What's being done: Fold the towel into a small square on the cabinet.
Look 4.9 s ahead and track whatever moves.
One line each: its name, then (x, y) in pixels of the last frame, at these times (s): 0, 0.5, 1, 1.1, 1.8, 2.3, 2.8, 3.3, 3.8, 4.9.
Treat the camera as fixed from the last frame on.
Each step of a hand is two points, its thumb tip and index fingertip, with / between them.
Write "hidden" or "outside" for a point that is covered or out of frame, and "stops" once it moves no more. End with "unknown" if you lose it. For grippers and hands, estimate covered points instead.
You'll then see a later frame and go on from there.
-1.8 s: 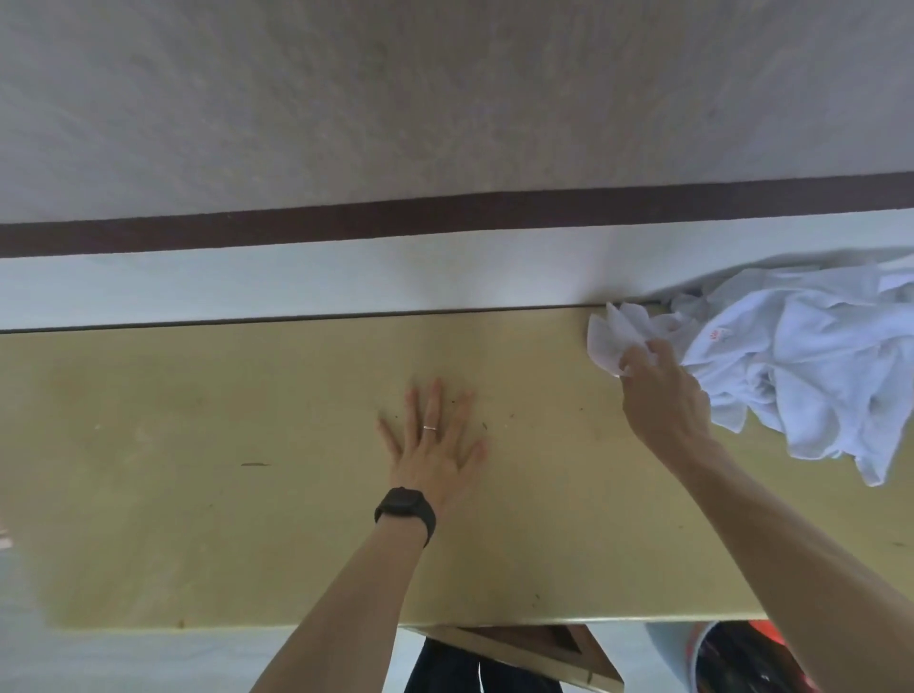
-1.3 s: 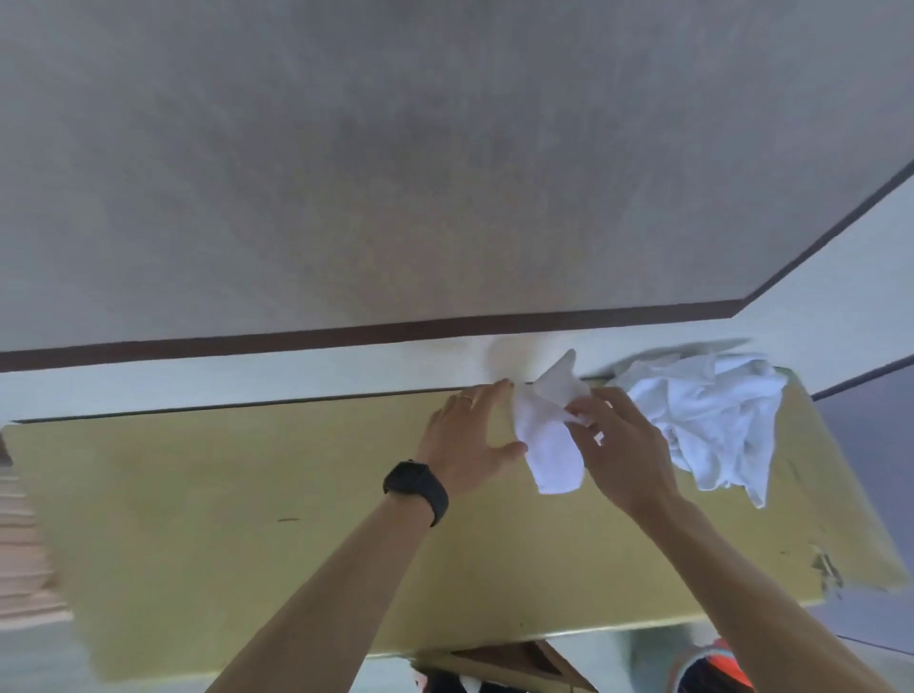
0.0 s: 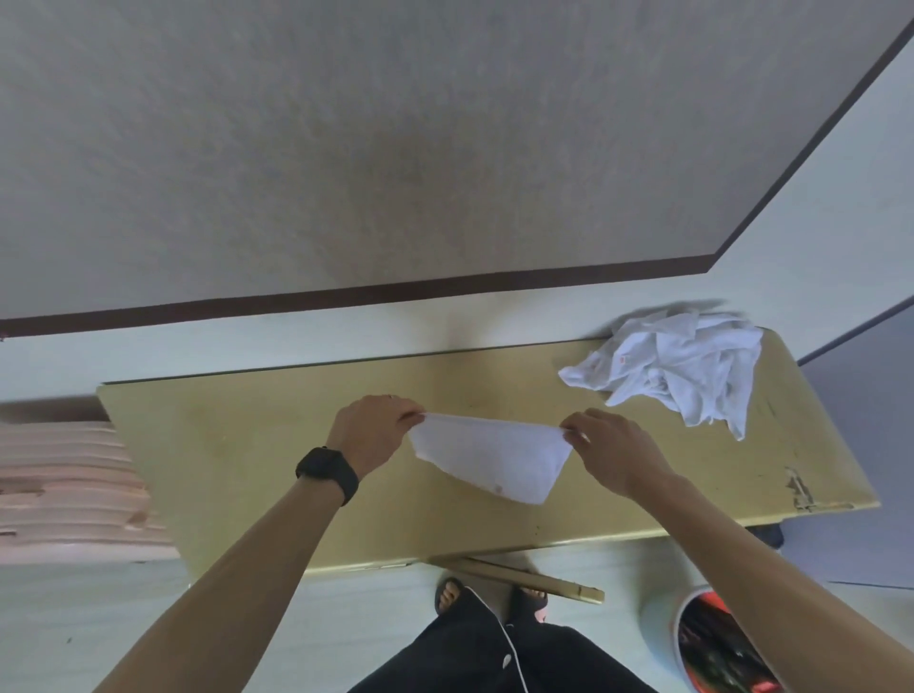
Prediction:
small white towel: (493, 454) (476, 356) (468, 485) (469, 504) (466, 484) (464, 485) (462, 487) (458, 486) (459, 486) (474, 485)
left hand: (419, 403)/(425, 404) (389, 351)/(391, 350) (408, 534)/(412, 533) (410, 553)/(415, 554) (401, 468)/(402, 464) (402, 467)/(404, 465) (410, 468)/(410, 458) (423, 462)/(424, 464) (421, 450)/(424, 453) (451, 480)/(437, 460)
right hand: (571, 429)/(561, 431) (565, 352)/(559, 348) (556, 525)/(551, 530) (557, 545)/(555, 550) (519, 443)/(518, 441) (520, 452)/(513, 448) (511, 460)/(505, 448) (488, 455)/(486, 454) (491, 451)/(488, 453) (507, 491)/(519, 461)

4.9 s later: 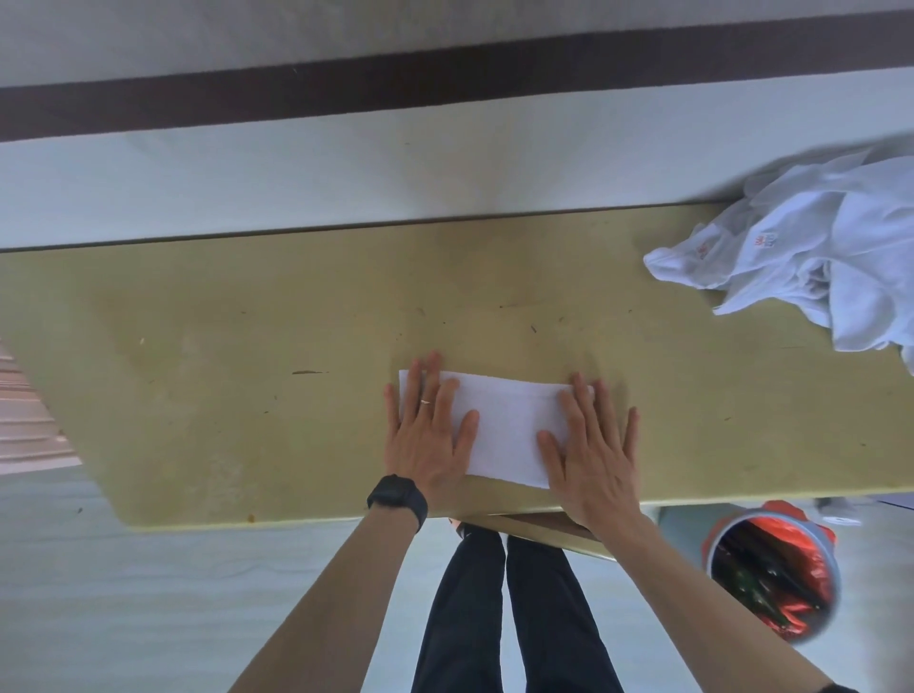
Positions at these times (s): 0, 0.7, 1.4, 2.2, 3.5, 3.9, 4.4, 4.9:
small white towel: (503, 427) (512, 393) (505, 435) (502, 392) (503, 388) (501, 390) (509, 397) (508, 410)
left hand: (469, 416)/(450, 383) (489, 446)/(496, 411) (458, 522)/(479, 513) (460, 365)/(454, 366) (473, 387)/(455, 344) (495, 409)/(477, 358) (479, 394)/(457, 379) (473, 389)/(455, 379)
right hand: (550, 435)/(570, 391) (576, 490)/(579, 464) (561, 521)/(546, 497) (541, 350)/(539, 338) (537, 375)/(537, 353) (518, 401)/(529, 355) (550, 412)/(584, 382) (542, 393)/(555, 391)

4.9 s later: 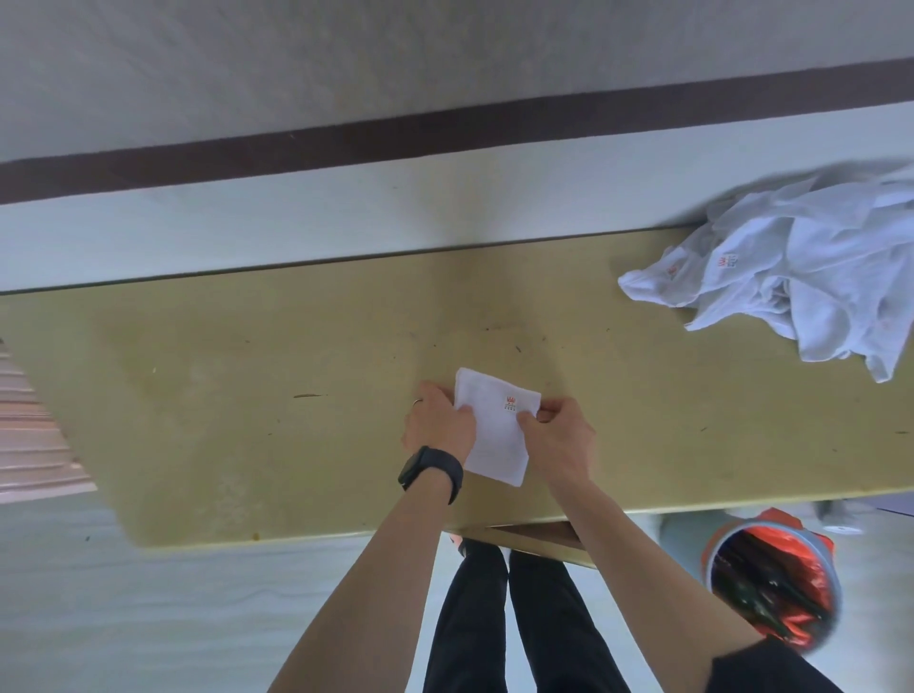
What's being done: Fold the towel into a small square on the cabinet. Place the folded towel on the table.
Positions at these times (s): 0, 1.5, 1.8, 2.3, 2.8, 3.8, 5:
small white towel: (496, 426) hidden hidden hidden hidden hidden outside

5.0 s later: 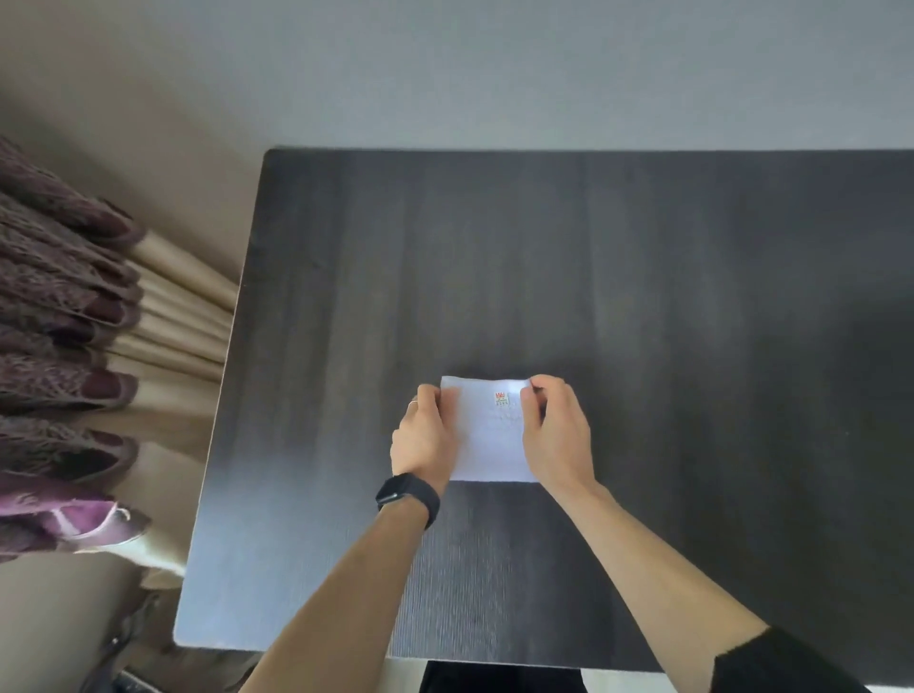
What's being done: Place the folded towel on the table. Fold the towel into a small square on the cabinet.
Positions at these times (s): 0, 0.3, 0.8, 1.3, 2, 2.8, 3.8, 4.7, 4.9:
small white towel: (490, 430) (486, 430) (481, 429) (486, 431) (560, 575) hidden hidden hidden hidden
left hand: (432, 414)/(438, 409) (443, 399)/(432, 407) (465, 433)/(444, 384) (461, 430)/(446, 384) (787, 379)/(799, 291) unknown
right hand: (535, 391)/(529, 388) (529, 394)/(533, 389) (515, 428)/(524, 387) (515, 432)/(522, 390) outside unknown

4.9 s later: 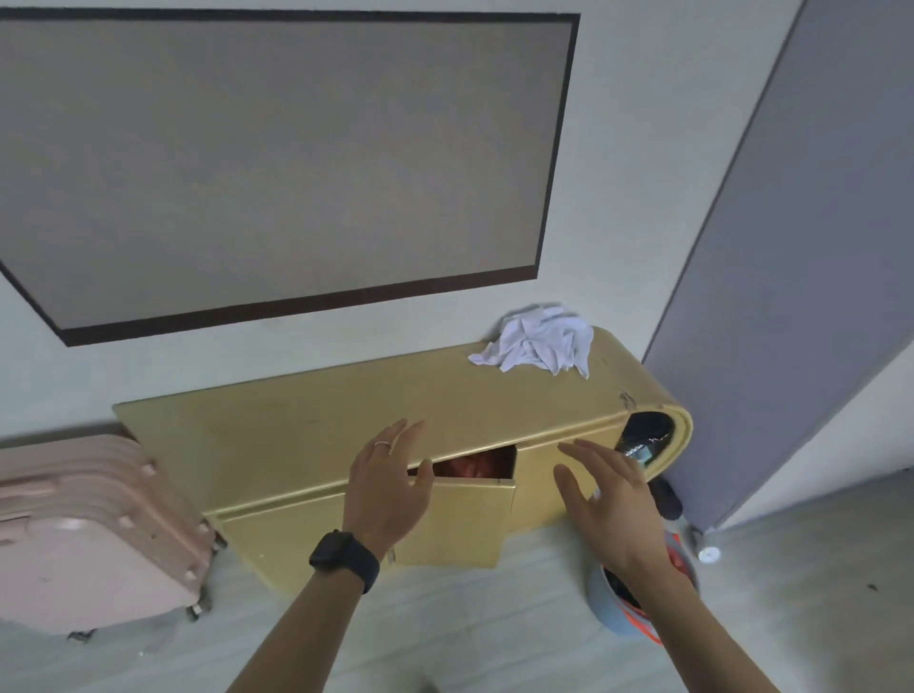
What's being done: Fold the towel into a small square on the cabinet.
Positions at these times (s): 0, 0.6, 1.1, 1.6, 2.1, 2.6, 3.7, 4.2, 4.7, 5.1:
small white towel: hidden (493, 354) (493, 354) (502, 320) (483, 308) (465, 347) (439, 390) (443, 417) (444, 426) (444, 426)
left hand: (424, 459)/(421, 419) (452, 377)/(445, 363) (440, 392)/(426, 379) (439, 395)/(427, 381) (475, 302)/(473, 293) (431, 336)/(429, 342) (403, 427)/(409, 420) (398, 413)/(398, 417) stops
right hand: (559, 471)/(560, 448) (506, 371)/(505, 362) (472, 363)/(477, 356) (500, 307)/(499, 309) (490, 279)/(484, 280) (491, 316)/(487, 317) (496, 391)/(494, 394) (480, 391)/(479, 393) stops

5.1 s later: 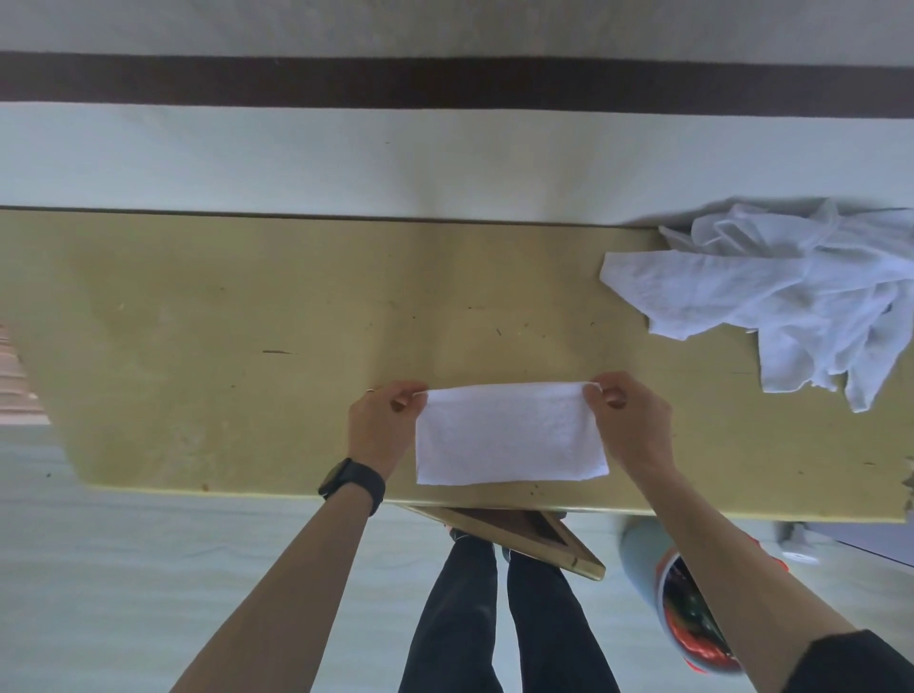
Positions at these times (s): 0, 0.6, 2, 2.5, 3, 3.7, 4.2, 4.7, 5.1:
small white towel: (510, 433) (514, 433) (518, 430) (516, 387) (512, 413) (519, 388) (518, 371) stops
left hand: (420, 393)/(427, 387) (464, 400)/(466, 393) (480, 425)/(459, 384) (495, 377)/(533, 340) (449, 516)/(486, 497) (496, 410)/(494, 401) (482, 330)/(482, 328) (482, 333)/(485, 321) (478, 326)/(483, 330)
right hand: (593, 387)/(591, 386) (564, 389)/(560, 386) (567, 432)/(582, 388) (550, 481)/(562, 450) (557, 513)/(555, 478) (570, 421)/(565, 413) (563, 336)/(559, 335) (555, 342)/(557, 326) (559, 332)/(553, 335)

